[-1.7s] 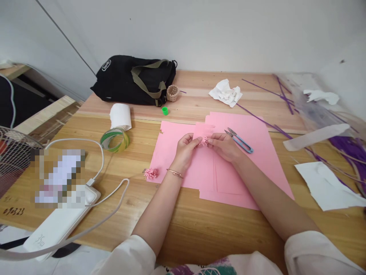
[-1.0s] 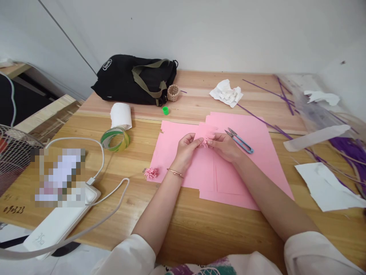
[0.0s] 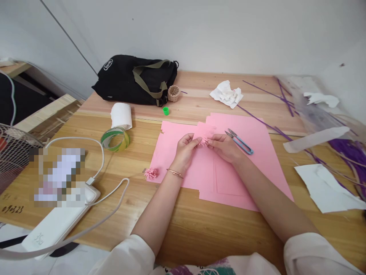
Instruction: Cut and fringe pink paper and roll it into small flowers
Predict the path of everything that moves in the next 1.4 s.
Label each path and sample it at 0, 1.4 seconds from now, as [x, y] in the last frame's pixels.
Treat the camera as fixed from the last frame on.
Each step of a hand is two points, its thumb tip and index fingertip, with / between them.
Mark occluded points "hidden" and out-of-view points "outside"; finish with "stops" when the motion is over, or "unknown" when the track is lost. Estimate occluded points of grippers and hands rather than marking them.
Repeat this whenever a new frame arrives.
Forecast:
pink paper flower on a small pink paper piece: [205, 142] [197, 140]
right hand: [207, 143]/[208, 141] [129, 165]/[120, 162]

